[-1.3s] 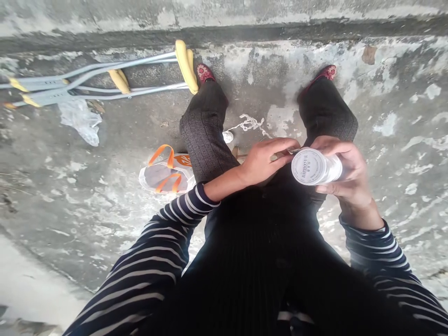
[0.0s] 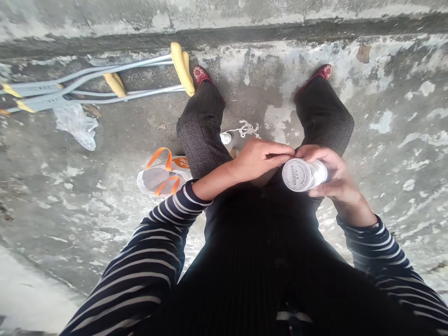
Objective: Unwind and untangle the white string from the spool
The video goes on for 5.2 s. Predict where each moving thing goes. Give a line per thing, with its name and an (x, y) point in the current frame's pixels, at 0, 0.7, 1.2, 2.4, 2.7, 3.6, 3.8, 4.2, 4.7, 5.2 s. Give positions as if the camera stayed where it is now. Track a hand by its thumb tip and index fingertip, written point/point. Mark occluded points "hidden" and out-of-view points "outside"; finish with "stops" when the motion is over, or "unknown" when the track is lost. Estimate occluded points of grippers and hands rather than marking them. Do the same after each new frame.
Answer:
white string: (292, 157) (295, 154) (289, 150) (279, 158) (278, 154) (276, 157) (277, 164) (294, 149) stops
left hand: (293, 158)/(293, 160) (292, 149)/(292, 151) (279, 142)/(281, 149) (271, 163)/(270, 160) (273, 155)/(269, 159) (266, 153)/(269, 156) (265, 162)/(264, 163) (289, 139)/(288, 143) (289, 142)/(283, 147) (291, 145)/(281, 151)
right hand: (306, 198)/(306, 166) (302, 201)/(316, 165) (297, 199)/(296, 173) (296, 198)/(297, 182) (294, 194)/(292, 182) (299, 184)/(292, 182) (298, 185)/(293, 181) (296, 191)/(296, 180) stops

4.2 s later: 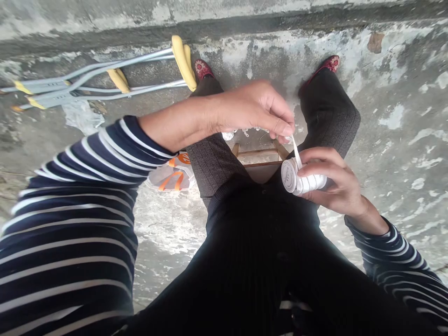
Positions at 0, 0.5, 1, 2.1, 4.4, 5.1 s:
white cylindrical spool: (302, 176) (302, 178) (302, 178) (295, 172) (303, 91) (348, 80)
white string: (295, 147) (290, 149) (292, 149) (272, 163) (266, 91) (304, 77)
small coil of white string: (227, 135) hidden hidden hidden hidden (251, 92)
left hand: (289, 136)/(289, 140) (289, 139)/(283, 144) (291, 142)/(281, 148) (282, 171)/(279, 173) unknown
right hand: (296, 190)/(295, 178) (296, 189)/(295, 177) (296, 188)/(294, 178) (284, 191)/(287, 161) (297, 110)/(305, 81) (332, 112)/(359, 59)

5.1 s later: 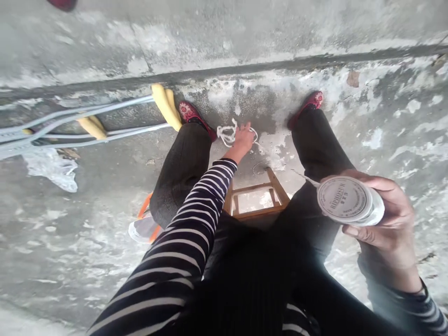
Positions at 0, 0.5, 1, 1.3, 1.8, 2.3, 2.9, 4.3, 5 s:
white cylindrical spool: (349, 201) (432, 304) outside hidden hidden hidden outside outside (407, 312)
white string: (302, 176) (329, 219) (369, 264) outside outside outside outside (346, 241) (323, 226)
small coil of white string: (242, 133) (257, 140) stops
left hand: (250, 143)/(256, 138) (343, 231)/(349, 216) (403, 302)/(396, 251) outside outside outside outside (334, 237)/(345, 235) (302, 227)/(312, 234)
right hand: (336, 227)/(359, 187) (387, 319)/outside outside unknown

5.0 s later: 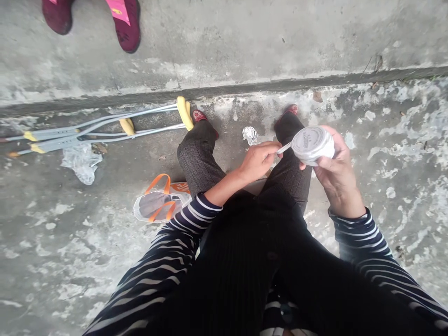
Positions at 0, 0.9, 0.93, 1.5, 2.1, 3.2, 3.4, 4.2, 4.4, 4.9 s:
white cylindrical spool: (313, 146) (300, 143) (302, 144) (317, 165) (325, 143) (312, 157) (324, 151) (352, 152) (345, 151) (345, 136)
white string: (284, 148) (274, 145) (275, 144) (299, 130) (287, 147) (288, 142) (291, 140) (307, 93) (303, 134) (290, 143)
left hand: (271, 152)/(279, 159) (271, 149)/(276, 157) (272, 148)/(276, 156) (297, 132)/(299, 141) (283, 162)/(285, 157) (277, 141)/(284, 143) (273, 143)/(283, 145) (298, 92)/(307, 101) (287, 130)/(292, 137) (268, 157)/(274, 164)
right hand: (312, 160)/(314, 131) (284, 156)/(302, 130) (286, 157)/(303, 130) (308, 185)/(326, 150) (322, 153)/(328, 127) (324, 166)/(311, 146) (338, 158)/(322, 145) (365, 170)/(351, 120) (362, 164)/(344, 135) (354, 136)/(343, 120)

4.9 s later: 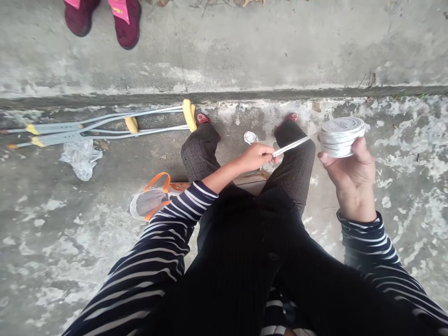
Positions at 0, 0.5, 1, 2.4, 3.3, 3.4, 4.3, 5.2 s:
white cylindrical spool: (342, 137) (296, 141) (282, 149) (273, 176) (277, 173) (277, 173) (279, 176) (280, 178)
white string: (290, 146) (280, 156) (270, 156) (261, 168) (267, 163) (268, 164) (264, 152) (263, 154)
left hand: (269, 158)/(275, 165) (273, 168)/(278, 172) (273, 156)/(275, 162) (266, 170)/(259, 174) (263, 157)/(265, 157) (268, 165)/(272, 164) (256, 139)/(264, 141) (251, 139)/(259, 143)
right hand: (350, 137)/(340, 124) (286, 149)/(297, 131) (274, 156)/(274, 140) (272, 182)/(265, 172) (271, 174)/(271, 170) (272, 173)/(271, 170) (279, 172)/(272, 171) (282, 176)/(271, 173)

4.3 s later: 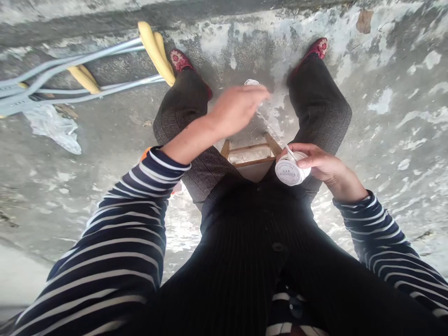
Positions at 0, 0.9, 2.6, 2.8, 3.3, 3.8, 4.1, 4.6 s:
white cylindrical spool: (293, 169) (294, 176) (284, 169) (283, 169) (284, 169) (288, 167) (288, 167) (285, 168)
white string: (272, 129) (271, 131) hidden (274, 154) (271, 151) (278, 147) (279, 149) (275, 154)
right hand: (294, 167)/(283, 158) (298, 178)/(282, 166) (285, 179)/(280, 158) (286, 179)/(280, 156) (288, 180)/(282, 156) (291, 175)/(286, 155) (292, 177)/(286, 151) (287, 178)/(284, 156)

